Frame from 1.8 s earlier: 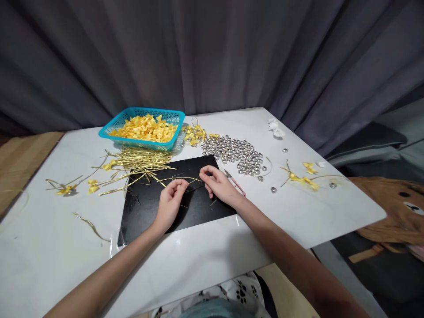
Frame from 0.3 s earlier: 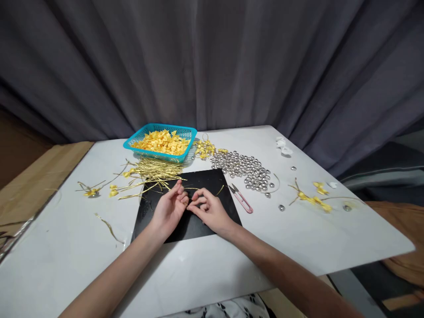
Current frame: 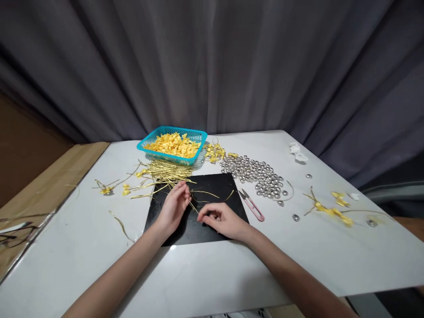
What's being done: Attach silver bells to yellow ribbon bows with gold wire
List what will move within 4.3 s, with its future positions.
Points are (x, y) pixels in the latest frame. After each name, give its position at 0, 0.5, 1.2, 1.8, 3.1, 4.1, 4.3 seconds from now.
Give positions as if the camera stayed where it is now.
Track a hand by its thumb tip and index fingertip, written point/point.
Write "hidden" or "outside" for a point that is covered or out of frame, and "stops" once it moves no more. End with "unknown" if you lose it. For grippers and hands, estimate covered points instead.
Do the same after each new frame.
left hand: (189, 185)/(186, 184) (178, 198)/(174, 191) (174, 203)/(180, 201) (173, 201)/(178, 200) (178, 201)/(181, 208) (180, 206)/(183, 208) (180, 205)/(182, 207)
right hand: (201, 217)/(199, 219) (212, 200)/(207, 204) (184, 148)/(184, 144) (180, 142)/(182, 138) (181, 202)/(189, 207) (182, 205)/(185, 204) (180, 204)/(185, 201)

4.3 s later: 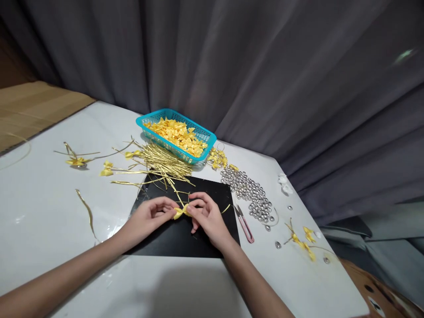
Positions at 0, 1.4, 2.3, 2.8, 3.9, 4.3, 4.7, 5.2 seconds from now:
yellow ribbon bow: (182, 211) (180, 224) (181, 219) (180, 216) (180, 215) (176, 216) (180, 213) (179, 212)
left hand: (180, 209)/(179, 210) (179, 216)/(177, 223) (179, 215)/(179, 217) (174, 218)/(179, 212) (179, 210)/(178, 207) (174, 217)/(176, 217) (172, 216)/(178, 214) (171, 217)/(182, 210)
right hand: (182, 208)/(184, 204) (184, 219)/(186, 223) (186, 214)/(186, 214) (183, 216)/(184, 214) (178, 215)/(182, 209) (206, 193)/(208, 193) (215, 189)/(215, 193) (234, 181)/(233, 184)

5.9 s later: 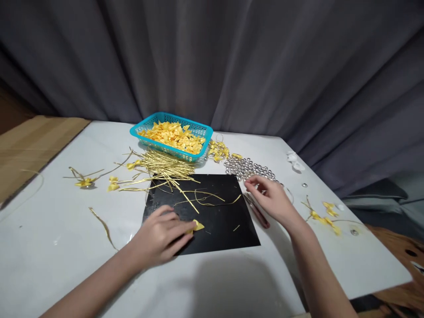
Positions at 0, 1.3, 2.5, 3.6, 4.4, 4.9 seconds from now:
yellow ribbon bow: (195, 226) (192, 230) (193, 227) (183, 212) (188, 219) (188, 214)
thin gold wire: (200, 202) (200, 202) (215, 214) (192, 219) (199, 215) hidden
left hand: (187, 229)/(196, 221) (179, 206)/(176, 206) (190, 229)/(187, 221) (192, 221)/(186, 219) (189, 220)/(185, 220) (189, 217)/(185, 209)
right hand: (246, 183)/(245, 186) (210, 196)/(207, 188) (236, 203)/(227, 200) (192, 218)/(189, 217) (201, 212)/(197, 211) (209, 213)/(201, 200)

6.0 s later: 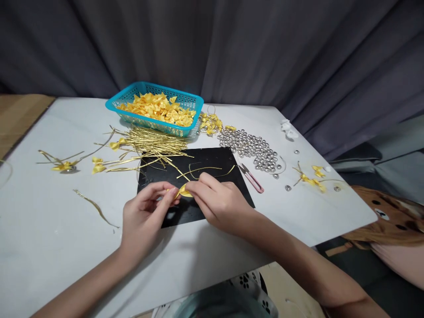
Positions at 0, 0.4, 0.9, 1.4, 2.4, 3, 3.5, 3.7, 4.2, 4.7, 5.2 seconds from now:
yellow ribbon bow: (184, 192) (183, 191) (177, 188) (177, 184) (180, 194) (185, 196) (178, 188) (175, 193) (177, 196) (176, 195) (175, 202)
thin gold wire: hidden hidden hidden (184, 210) hidden hidden hidden hidden hidden (194, 200) (195, 200)
left hand: (176, 190)/(174, 190) (177, 191)/(175, 191) (178, 195)/(173, 190) (174, 189)/(173, 187) (165, 211)/(182, 206) (171, 218)/(190, 209) (176, 194)/(179, 197) (171, 193)/(173, 210) (172, 196)/(170, 218) (170, 198)/(168, 222) (174, 202)/(168, 228)
right hand: (194, 191)/(185, 190) (194, 195)/(188, 197) (190, 195)/(184, 195) (190, 196)/(191, 200) (189, 199)/(178, 206) (189, 201)/(182, 209) (188, 195)/(182, 189) (185, 198)/(179, 195) (184, 203)/(174, 201) (191, 198)/(180, 207) (193, 200)/(180, 212)

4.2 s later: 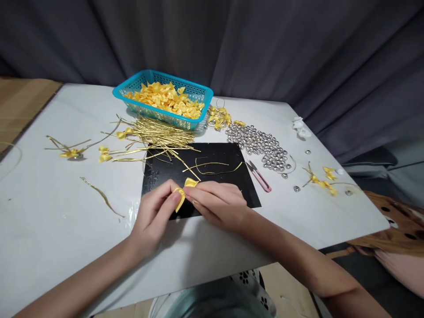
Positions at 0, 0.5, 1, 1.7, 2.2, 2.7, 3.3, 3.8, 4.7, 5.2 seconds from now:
yellow ribbon bow: (184, 190) (184, 189) (184, 196) (183, 192) (179, 198) (179, 199) (183, 201) (187, 207) (192, 202) (193, 209)
thin gold wire: hidden (205, 195) (207, 195) (204, 195) (198, 192) (195, 198) (196, 197) hidden hidden hidden
left hand: (180, 190)/(176, 211) (178, 191)/(175, 216) (182, 196)/(175, 222) (183, 195)/(178, 215) (184, 198)/(177, 217) (185, 197)/(177, 217) (181, 203)/(183, 219) (178, 216)/(191, 220) (180, 234)/(203, 222) (183, 222)/(197, 222)
right hand: (192, 197)/(181, 195) (202, 192)/(191, 201) (204, 195)/(191, 207) (200, 195)/(186, 207) (193, 194)/(185, 203) (194, 200)/(182, 210) (183, 217)/(184, 219) (184, 224)/(188, 231) (199, 206)/(189, 207) (197, 208)/(189, 212)

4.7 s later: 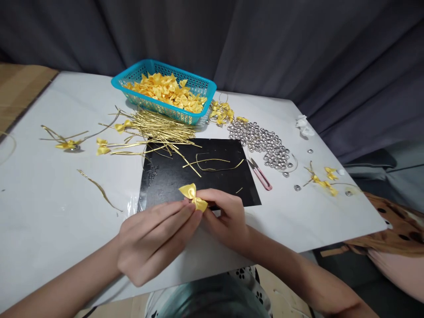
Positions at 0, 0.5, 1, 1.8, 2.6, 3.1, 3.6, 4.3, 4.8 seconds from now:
yellow ribbon bow: (193, 198) (194, 205) (195, 203) (191, 185) (188, 188) (187, 189) (188, 189) (189, 190) (190, 187)
left hand: (179, 231)/(204, 219) (183, 219)/(198, 219) (188, 221)/(181, 201) (188, 189)/(187, 191) (186, 189)/(189, 194) (186, 188)/(189, 195) (185, 190)/(188, 196) (186, 190)/(186, 193) (182, 199)/(193, 196)
right hand: (200, 202)/(190, 204) (198, 205)/(190, 209) (199, 207)/(192, 209) (201, 192)/(192, 197) (201, 185)/(192, 197) (197, 188)/(191, 198) (197, 188)/(191, 198) (194, 189)/(187, 199) (202, 192)/(193, 197)

